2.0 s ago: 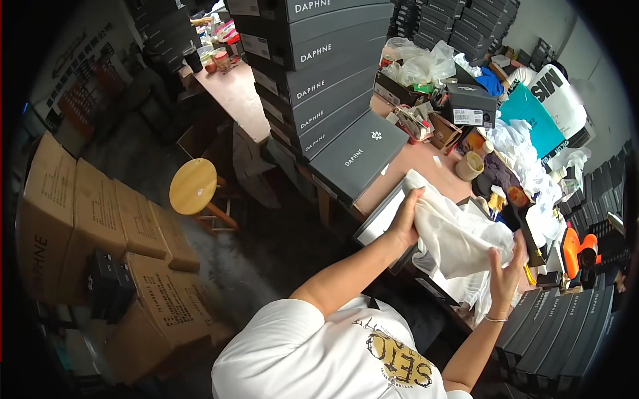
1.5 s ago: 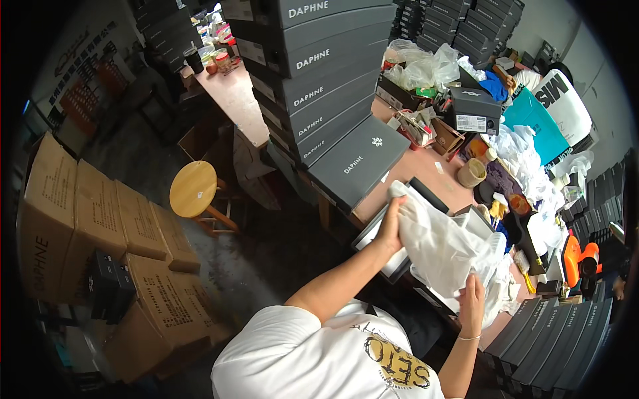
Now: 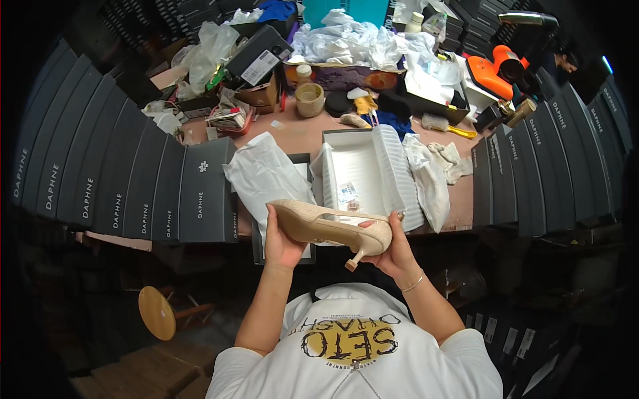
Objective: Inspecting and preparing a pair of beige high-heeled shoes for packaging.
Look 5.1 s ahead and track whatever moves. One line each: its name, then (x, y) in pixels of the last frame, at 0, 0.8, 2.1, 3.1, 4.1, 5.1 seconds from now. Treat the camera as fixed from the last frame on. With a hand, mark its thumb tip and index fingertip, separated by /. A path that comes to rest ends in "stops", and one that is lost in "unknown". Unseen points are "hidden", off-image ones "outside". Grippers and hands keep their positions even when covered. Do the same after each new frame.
beige high-heeled shoe: (329, 227) (321, 217) (326, 243) (315, 236) (300, 229) (314, 232)
white foam toe insert: hidden hidden hidden hidden (360, 194) (368, 172)
bluish crumpled tissue wad: hidden hidden hidden (322, 202) hidden (371, 181)
left hand: (267, 205)/(291, 200) (293, 192)/(316, 180) (296, 224)/(325, 219) (289, 220)/(314, 214) (271, 213)/(308, 207) (292, 220)/(316, 218)
right hand: (394, 211)/(361, 223) (329, 221)/(339, 200) (314, 223)/(320, 216) (333, 209)/(336, 204) (371, 200)/(373, 202) (282, 195)/(295, 209)

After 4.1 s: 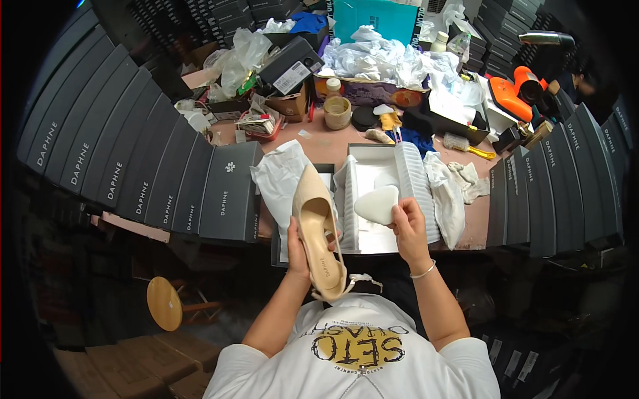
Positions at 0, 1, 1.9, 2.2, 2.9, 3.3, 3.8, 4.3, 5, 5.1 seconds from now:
beige high-heeled shoe: (318, 234) (330, 238) (311, 231) (302, 229) (325, 249) (327, 245) (335, 246) (337, 245) (343, 247) (344, 246)
white foam toe insert: (377, 204) (386, 185) (386, 185) (386, 185) (386, 185) hidden hidden hidden hidden hidden
white foam toe insert: hidden hidden (333, 218) (345, 211) (322, 226) (320, 223) hidden hidden hidden hidden
left hand: (291, 216)/(327, 213) (311, 225)/(334, 225) (285, 226)/(315, 226) (285, 219)/(310, 211) (299, 231)/(330, 226) (302, 232)/(332, 232) (313, 234)/(342, 234) (309, 231)/(341, 235) (313, 233)/(345, 232) (315, 234)/(347, 234)
right hand: (388, 211)/(389, 213) (303, 200)/(314, 216) (347, 228)/(343, 222) (357, 211)/(353, 216) (334, 240)/(337, 235) (377, 178)/(375, 178) (342, 219)/(326, 201) (381, 199)/(382, 183) (342, 230)/(341, 210) (342, 228)/(343, 205)

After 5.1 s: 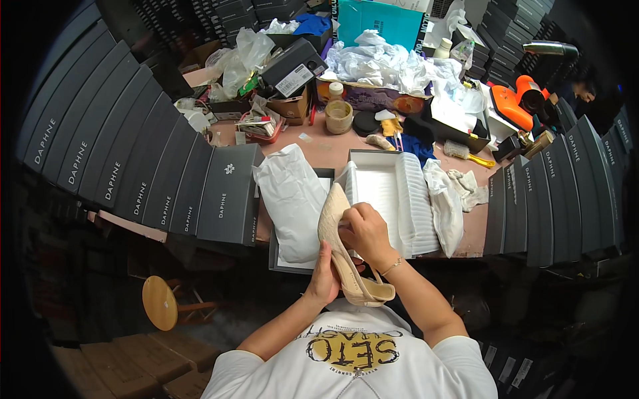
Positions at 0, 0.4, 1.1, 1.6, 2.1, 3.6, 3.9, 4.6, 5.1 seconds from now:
beige high-heeled shoe: (343, 251) (346, 252) (311, 184) stops
beige high-heeled shoe: hidden hidden hidden (343, 133) (432, 210) (334, 240) (342, 252) (337, 257) (327, 246)
white shoe dust bag: (444, 206) (444, 206) (447, 193) (384, 201) (339, 204) (380, 207) stops
left hand: (315, 239)/(347, 240) (317, 233)/(354, 249) (405, 240)/(401, 220) (357, 229)/(375, 227) (278, 191)/(291, 197) (307, 223)/(345, 226) (309, 231)/(343, 230) (309, 239)/(337, 236) (297, 228)/(335, 228)
right hand: (342, 234)/(344, 211) (342, 231)/(353, 181) (446, 224)/(449, 205) (398, 265)/(402, 268) (453, 210)/(447, 191) (358, 208)/(360, 205) (348, 224)/(350, 224) (337, 246)/(339, 241) (382, 233)/(380, 221)

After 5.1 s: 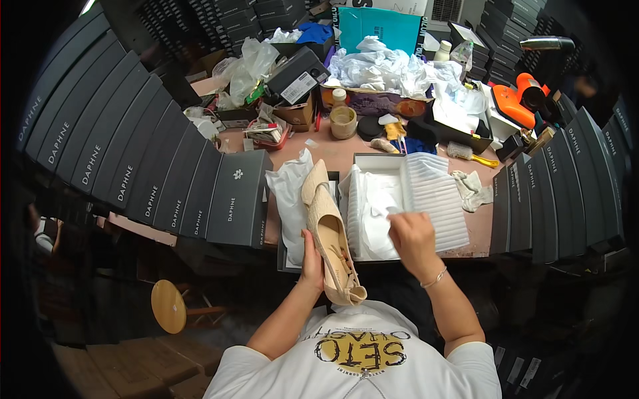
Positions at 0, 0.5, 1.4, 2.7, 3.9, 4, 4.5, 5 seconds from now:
beige high-heeled shoe: (333, 246) (349, 267) (327, 242) (338, 249) (339, 258) (334, 256) (344, 266) (352, 268)
white foam toe insert: hidden (389, 173) (389, 173) (340, 233) (335, 235) (332, 229) (342, 243) (351, 243)
bluish crumpled tissue wad: hidden hidden hidden hidden hidden (383, 206) (335, 264) hidden
left hand: (304, 229)/(342, 229) (316, 245)/(336, 239) (299, 232)/(331, 228) (309, 228)/(340, 223) (321, 245)/(345, 245) (320, 242)/(348, 241) (324, 249)/(333, 240) (339, 257)/(336, 236)
right hand: (387, 232)/(384, 220) (312, 226)/(316, 234) (319, 286)/(322, 256) (354, 261)/(348, 251) (364, 222)/(355, 190) (388, 212)/(380, 194) (346, 273)/(350, 258) (356, 255)/(362, 209)

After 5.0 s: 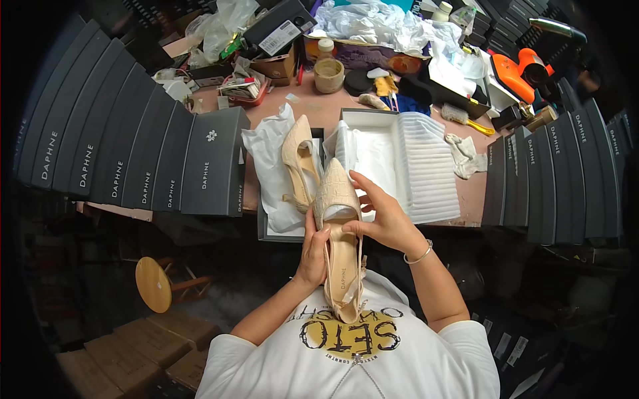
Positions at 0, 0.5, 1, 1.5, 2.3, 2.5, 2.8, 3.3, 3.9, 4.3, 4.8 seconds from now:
beige high-heeled shoe: (300, 160) (300, 160) (300, 160) (305, 167) (301, 179) (298, 183) (310, 188) (318, 201) (309, 197) (306, 193) (318, 191)
beige high-heeled shoe: (340, 239) (312, 212) (352, 175) (377, 175) (371, 167) (363, 172) (374, 178) (383, 181) (374, 177) (370, 176) (368, 156)
white foam toe insert: (339, 210) (309, 178) hidden hidden hidden hidden hidden hidden hidden hidden hidden
left hand: (325, 226)/(321, 201) (301, 190)/(334, 193) (308, 172)/(317, 157) (300, 184)/(306, 178) (312, 212)/(318, 191) (310, 220)/(317, 199) (316, 221)/(323, 201) (326, 230)/(333, 207) (310, 211)/(296, 195) (309, 211)/(293, 197) (325, 215)/(311, 188)
right hand: (345, 224)/(352, 172) (343, 204)/(352, 157) (355, 244)/(366, 206) (383, 198)/(375, 191) (376, 211)/(358, 184) (369, 218)/(348, 195) (379, 224)/(354, 203) (380, 226)/(365, 209) (378, 211)/(364, 180) (374, 207)/(363, 172) (365, 185)/(391, 135)

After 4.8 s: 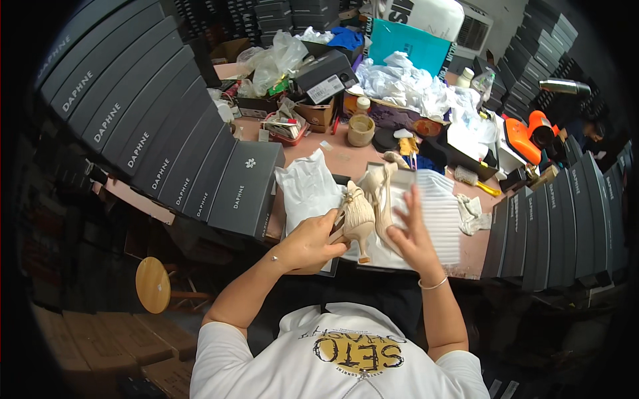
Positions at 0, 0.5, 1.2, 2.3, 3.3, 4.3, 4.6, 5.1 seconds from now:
beige high-heeled shoe: (351, 221) (347, 290) (348, 292) (347, 292) (341, 291) (344, 288) (339, 286) (335, 287)
left hand: (346, 248)/(337, 225) (357, 281)/(356, 279) (357, 285)/(358, 280) (355, 287)/(357, 282) (352, 269)/(352, 258) (354, 277)/(339, 250) (349, 272)/(337, 248) (342, 270)/(332, 247)
right hand: (383, 228)/(410, 189) (376, 267)/(370, 245) (370, 272)/(368, 245) (368, 274)/(367, 245) (362, 278)/(367, 244) (366, 286)/(371, 280) (365, 292)/(368, 287) (356, 306)/(358, 297)

